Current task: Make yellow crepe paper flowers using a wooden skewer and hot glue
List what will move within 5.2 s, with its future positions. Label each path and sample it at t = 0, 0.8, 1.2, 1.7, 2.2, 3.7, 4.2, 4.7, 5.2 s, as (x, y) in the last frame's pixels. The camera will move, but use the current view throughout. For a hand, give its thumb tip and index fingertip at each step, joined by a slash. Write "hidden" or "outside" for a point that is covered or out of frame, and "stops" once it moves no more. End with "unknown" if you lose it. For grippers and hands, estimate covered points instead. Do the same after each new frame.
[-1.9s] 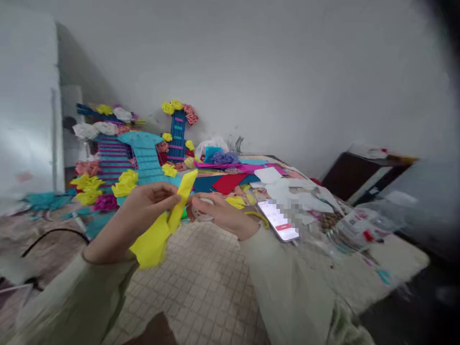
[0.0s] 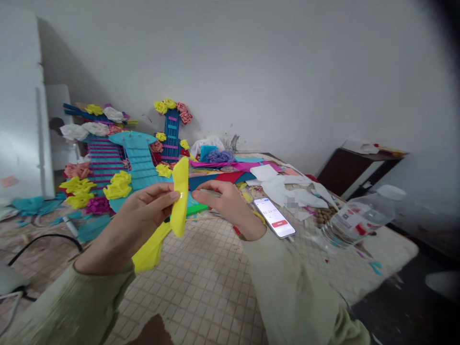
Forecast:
left hand: (185, 195)/(179, 190) (187, 198)/(183, 193) (188, 197)/(184, 193) (189, 197)/(180, 193) (185, 196)/(187, 194) (180, 190)/(179, 192) (186, 192)/(183, 191) (190, 195)/(185, 191) (190, 198)/(189, 191)

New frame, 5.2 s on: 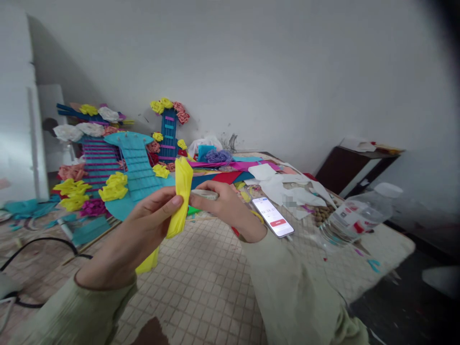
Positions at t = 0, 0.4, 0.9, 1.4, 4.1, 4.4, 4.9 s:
folded yellow crepe paper: (181, 197) (183, 196) (184, 191) (181, 192) (175, 217) (174, 217) (170, 216)
left hand: (187, 199)/(186, 192) (186, 197)/(192, 190) (181, 192)/(185, 192) (183, 194)/(184, 195) (176, 220)/(179, 225) (174, 223)/(177, 228) unknown
right hand: (189, 199)/(192, 197) (188, 198)/(193, 195) (186, 196)/(198, 189) (184, 200)/(194, 190) unknown

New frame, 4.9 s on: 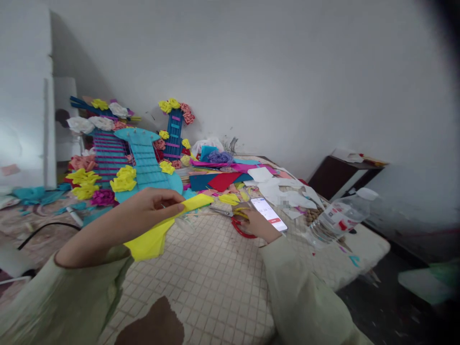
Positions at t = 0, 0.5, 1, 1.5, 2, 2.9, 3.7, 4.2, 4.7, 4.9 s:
folded yellow crepe paper: (187, 204) (181, 204) (184, 209) (190, 216) (192, 218) (192, 216) (197, 230) (198, 236) (201, 237) (191, 239)
small clear thread spool: hidden hidden (184, 229) (189, 236) (189, 238) (193, 273) stops
scissors with red and yellow handles: (238, 217) (240, 217) (243, 221) (233, 222) (230, 223) (231, 226) (251, 233) stops
right hand: (242, 223)/(235, 213) (242, 223)/(241, 213) (244, 235)/(240, 211) (236, 241)/(232, 216) (234, 238)/(228, 217) (234, 235)/(232, 223) (203, 242)/(203, 232) (202, 237)/(201, 236) (201, 237)/(203, 239) (201, 263)/(194, 262)

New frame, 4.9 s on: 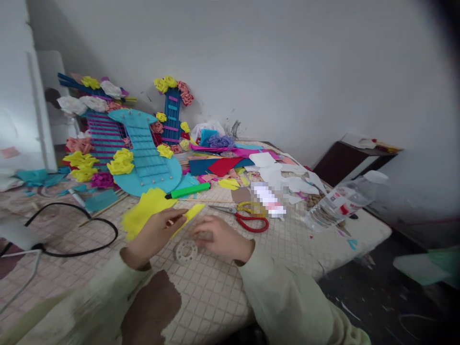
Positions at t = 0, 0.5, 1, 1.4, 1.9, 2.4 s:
folded yellow crepe paper: (185, 218) (182, 228) stops
small clear thread spool: (186, 251) (190, 243) (197, 242) (196, 238) (190, 233) (184, 228)
left hand: (188, 218)/(193, 214) (179, 234)/(190, 233) (193, 260)/(202, 253) (199, 260)/(196, 250) (196, 250)/(193, 243) (192, 240)/(187, 241)
right hand: (197, 242)/(191, 241) (196, 238)/(191, 239) (209, 229)/(199, 222) (203, 240)/(194, 227) (201, 234)/(199, 235) (201, 229)/(201, 230)

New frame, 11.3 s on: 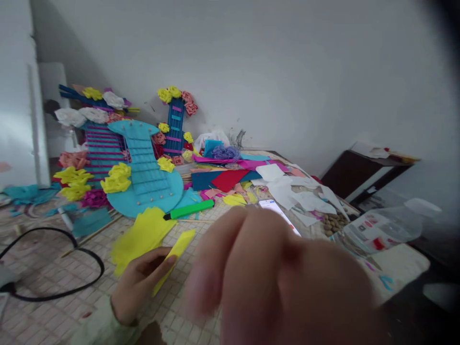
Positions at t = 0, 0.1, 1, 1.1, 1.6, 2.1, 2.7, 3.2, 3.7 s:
folded yellow crepe paper: hidden (170, 256) (174, 265) (174, 264) (178, 272) (177, 266) (175, 266) (173, 265) (170, 265)

